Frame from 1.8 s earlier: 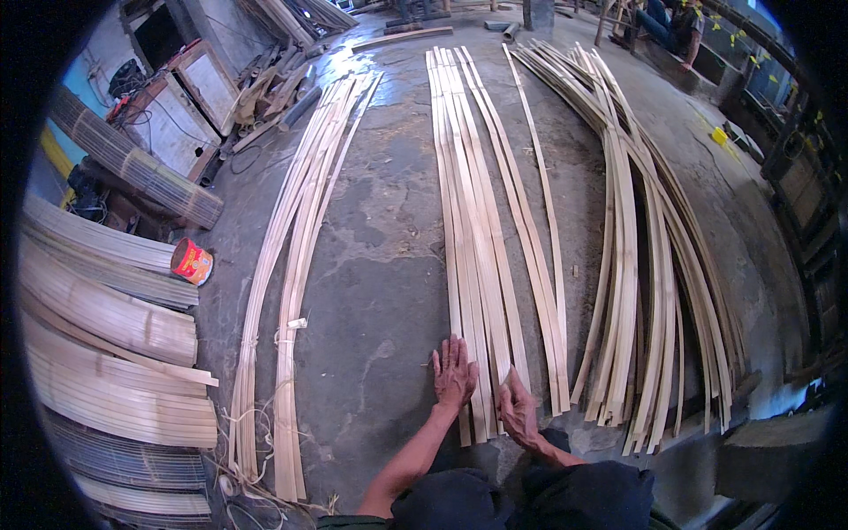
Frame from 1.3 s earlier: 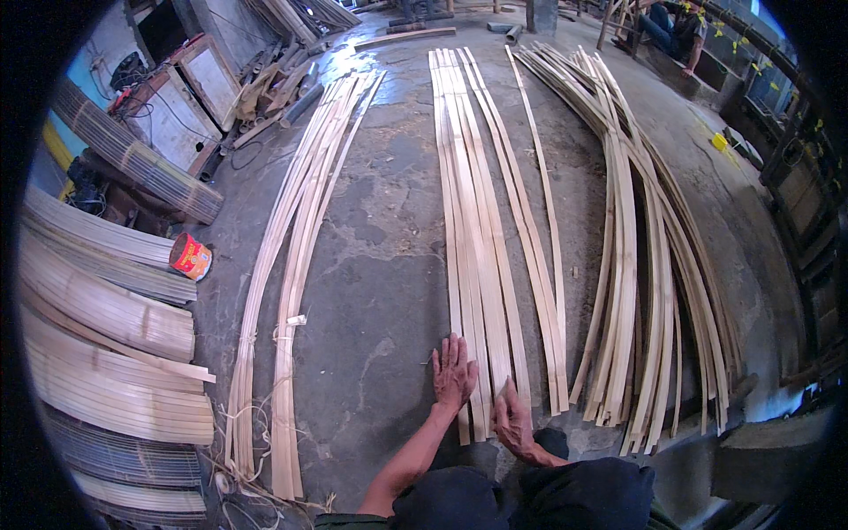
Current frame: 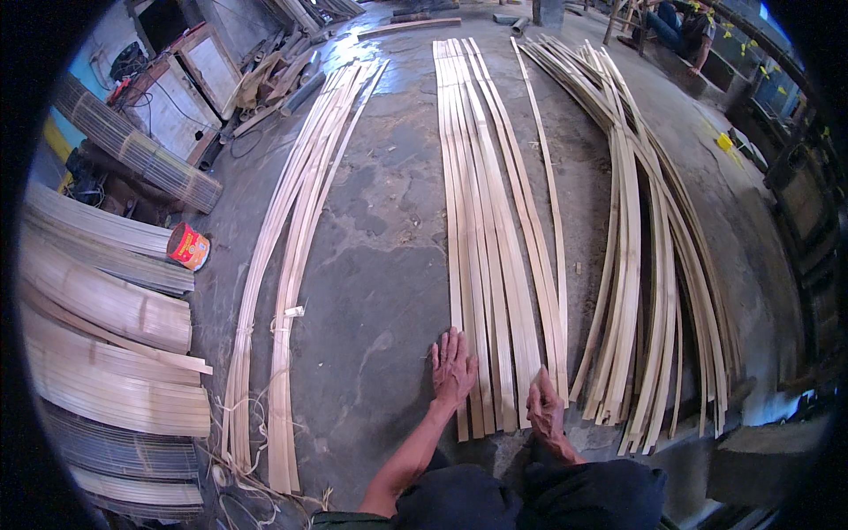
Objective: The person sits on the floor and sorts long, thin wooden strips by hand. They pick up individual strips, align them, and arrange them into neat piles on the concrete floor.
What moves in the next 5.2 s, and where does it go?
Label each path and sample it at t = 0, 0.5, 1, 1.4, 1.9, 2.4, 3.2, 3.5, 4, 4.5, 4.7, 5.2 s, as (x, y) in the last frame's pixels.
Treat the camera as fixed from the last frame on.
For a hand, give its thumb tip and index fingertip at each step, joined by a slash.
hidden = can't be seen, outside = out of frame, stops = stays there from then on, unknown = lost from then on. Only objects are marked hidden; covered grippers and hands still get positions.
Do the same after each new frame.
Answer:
long pale bamboo strip: (505, 223) (503, 223) (482, 224) (453, 222) (446, 220) (429, 220) stops
long pale bamboo strip: (555, 211) (555, 211) (555, 211) (555, 211) (555, 211) (555, 211) (553, 222) (552, 218) (568, 221) (530, 211) (513, 223) (513, 225)
left hand: (474, 358)/(460, 334) (473, 358)/(458, 334) (472, 356)/(459, 333) (472, 335)/(481, 336) (455, 339)/(464, 346) (435, 339)/(439, 352) (435, 344)/(439, 355) stops
right hand: (532, 388)/(541, 368) (524, 393)/(534, 368) (500, 387)/(509, 360) (481, 387)/(484, 364) (556, 361)/(565, 346) (555, 357)/(566, 341) (560, 336)/(563, 331) (555, 334)/(564, 331) (574, 326)/(579, 320) (533, 343)/(539, 325) (523, 348)/(525, 335) (530, 358)/(535, 342)

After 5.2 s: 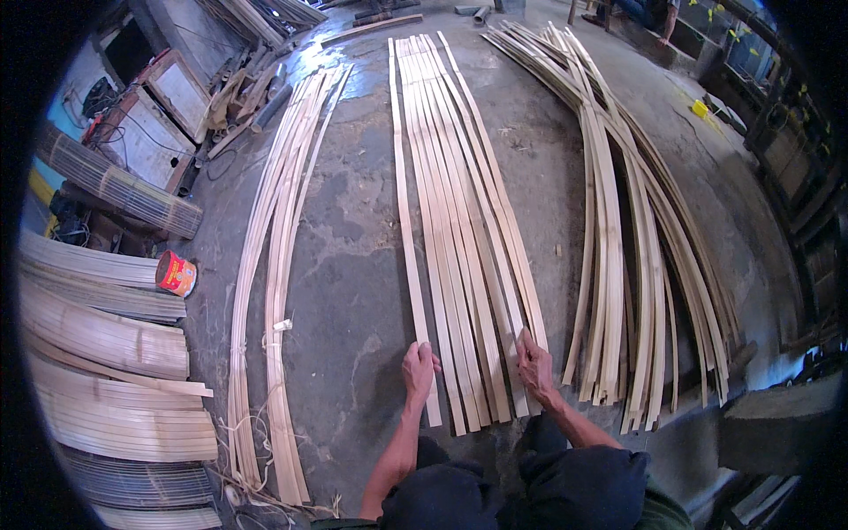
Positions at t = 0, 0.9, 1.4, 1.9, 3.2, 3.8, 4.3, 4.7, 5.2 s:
long pale bamboo strip: (404, 219) (413, 235) (409, 234) (414, 242) (403, 226) stops
long pale bamboo strip: (488, 215) (495, 235) (490, 232) (492, 241) (462, 213) (417, 232) (418, 232) (466, 217) (478, 216)
left hand: (426, 343)/(430, 354) (426, 342)/(430, 354) (425, 342)/(431, 352) (426, 341)/(430, 352) (436, 343)/(425, 334) (418, 343)/(408, 335) (432, 340)/(426, 341) (442, 346)/(425, 330) (503, 369)/(502, 347)
right hand: (521, 346)/(525, 329) (515, 348)/(520, 332) (512, 345)/(518, 330) (511, 346)/(518, 329) (494, 343)/(502, 316) (433, 373)/(442, 351) (442, 369)/(450, 347) (490, 352)/(497, 325) (505, 353)/(510, 334)

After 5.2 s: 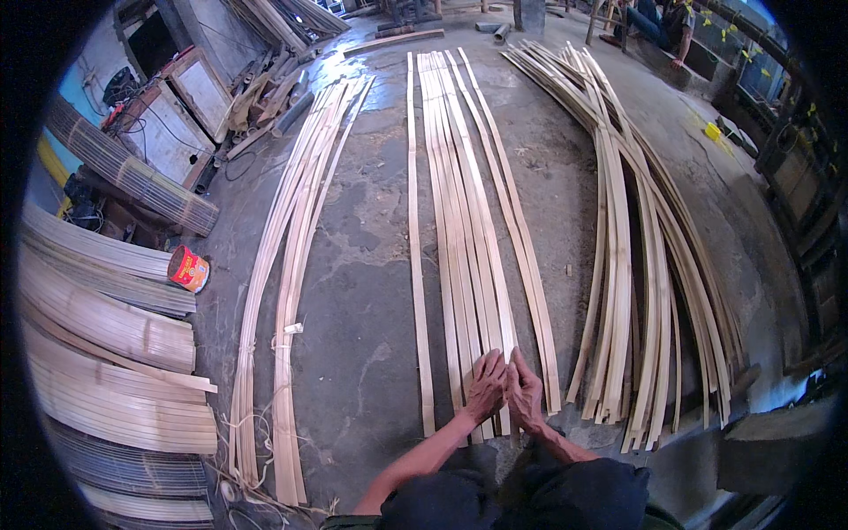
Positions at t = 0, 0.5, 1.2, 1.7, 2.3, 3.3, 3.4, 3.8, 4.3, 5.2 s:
long pale bamboo strip: (489, 233) (488, 230) (491, 244) (490, 251) (491, 241) (503, 238) (503, 238) (503, 239) (494, 240) (502, 237)
right hand: (509, 369)/(515, 350) (513, 365)/(518, 346) (509, 367)/(514, 352) (507, 367)/(512, 351) (522, 371)/(528, 357) (529, 365)/(539, 350) (529, 364)/(539, 346) (531, 362)/(541, 347) (516, 370)/(529, 348) (522, 370)/(532, 346)

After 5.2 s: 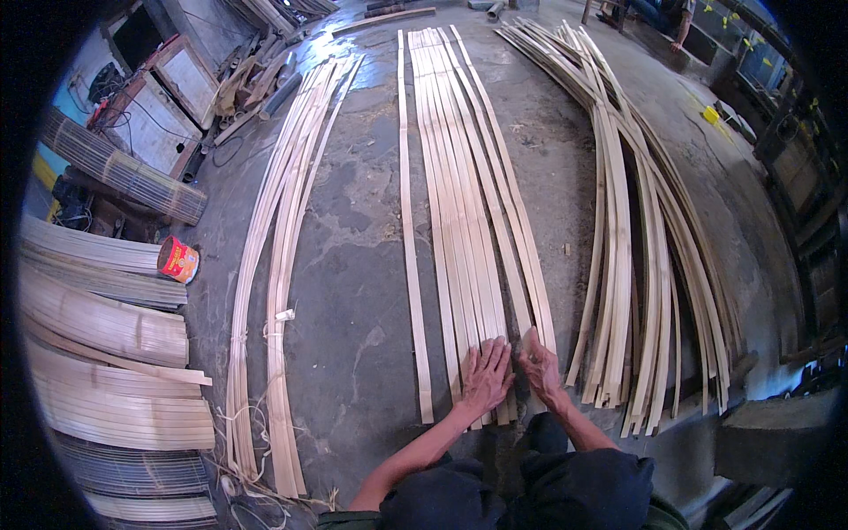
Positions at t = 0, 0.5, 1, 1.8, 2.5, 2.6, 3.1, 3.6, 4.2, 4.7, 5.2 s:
long pale bamboo strip: (407, 215) (407, 215) (407, 215) (403, 220) (392, 228) (397, 227) (397, 227) (398, 221) (404, 217) stops
long pale bamboo strip: (498, 217) (494, 230) (494, 224) (454, 216) (417, 225) (422, 226) (424, 228) (437, 216) (498, 215) (490, 220) (498, 225)
left hand: (511, 375)/(505, 345) (511, 376)/(505, 345) (511, 375)/(505, 345) (428, 341)/(412, 328) (419, 334)/(411, 324) (423, 335)/(413, 325) (428, 346)/(420, 336) (432, 329)/(418, 320) (429, 338)/(417, 327) stops
right hand: (520, 354)/(530, 329) (513, 350)/(523, 329) (515, 357)/(528, 331) (473, 346)/(483, 322) (438, 360)/(449, 342) (441, 364)/(453, 343) (443, 370)/(454, 350) (460, 355)/(471, 327) (524, 346)/(533, 324) (517, 349)/(525, 326) (520, 343)/(532, 324)

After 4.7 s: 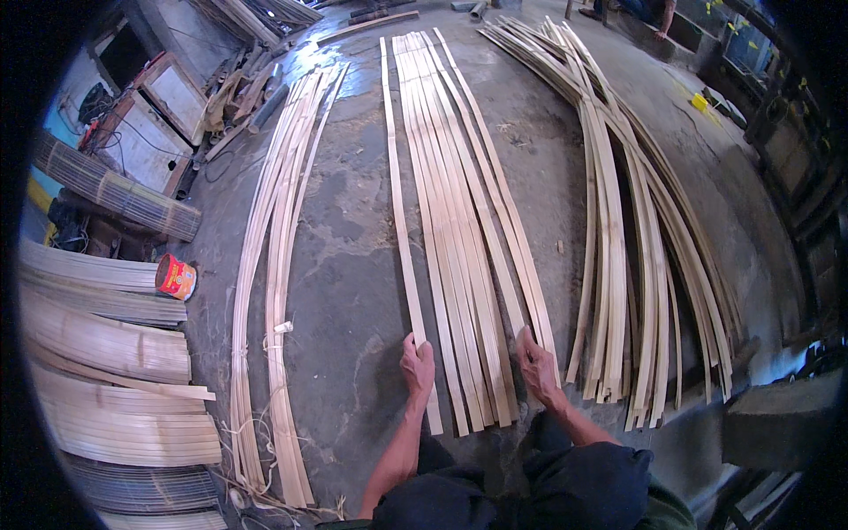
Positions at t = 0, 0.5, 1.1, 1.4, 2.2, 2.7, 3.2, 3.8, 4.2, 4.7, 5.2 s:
long pale bamboo strip: (486, 220) (494, 226) (486, 238) (485, 225) (495, 216) (492, 219) (495, 234) (490, 218) stops
long pale bamboo strip: (515, 215) (515, 215) (515, 215) (515, 215) (515, 215) (515, 215) (515, 215) (515, 215) (510, 207) (531, 201) (523, 215)
left hand: (425, 343)/(414, 333) (428, 343)/(416, 333) (519, 364)/(510, 349) (516, 365)/(498, 342) (509, 344)/(502, 319) (510, 356)/(502, 328) (507, 354)/(508, 328) (521, 344)/(514, 321) (531, 329)/(513, 301) (537, 325)/(515, 301) (515, 327)/(506, 299)
right hand: (520, 348)/(527, 325) (522, 342)/(534, 323) (540, 338)/(544, 319) (546, 345)/(555, 328) (524, 351)/(532, 331) (519, 359)/(528, 336) (515, 364)/(522, 340) (539, 351)/(551, 328) (534, 353)/(540, 343) (576, 338)/(568, 348) (539, 346)/(546, 327)

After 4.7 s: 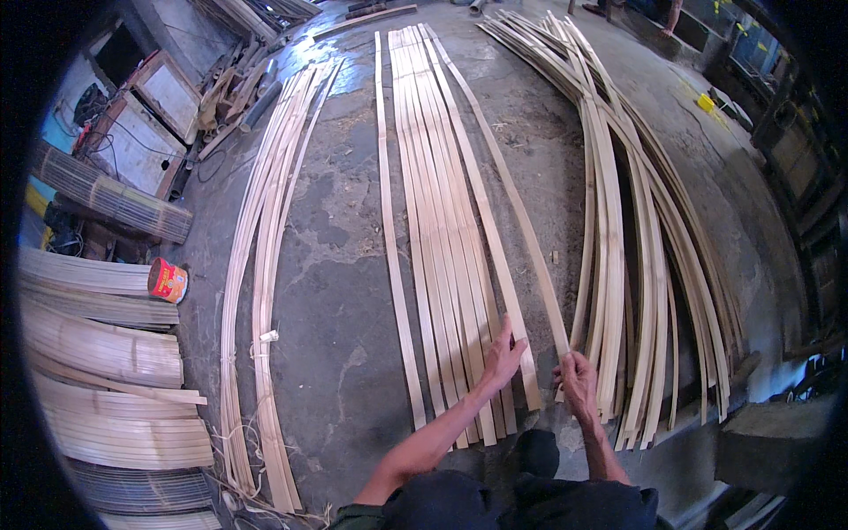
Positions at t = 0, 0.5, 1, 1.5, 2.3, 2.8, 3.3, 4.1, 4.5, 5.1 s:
long pale bamboo strip: (388, 223) (388, 223) (388, 223) (388, 223) (388, 223) (388, 223) (374, 236) (500, 232) (496, 230) (495, 247)
long pale bamboo strip: (488, 217) (498, 229) (486, 252) (482, 241) stops
long pale bamboo strip: (521, 212) (512, 225) (512, 225) (515, 232) (498, 228) (523, 216) (504, 220) (526, 234) stops
left hand: (526, 340)/(504, 313) (503, 341)/(495, 312) (505, 364)/(496, 334) (506, 365)/(511, 339) unknown
right hand: (567, 355)/(558, 365) (528, 361)/(536, 341) (516, 371)/(522, 351) (533, 365)/(544, 340) (533, 377)/(544, 357) (552, 358)/(569, 338) (546, 359)/(554, 334) (531, 365)/(536, 341) (528, 364)/(536, 343) (523, 369)/(533, 346)

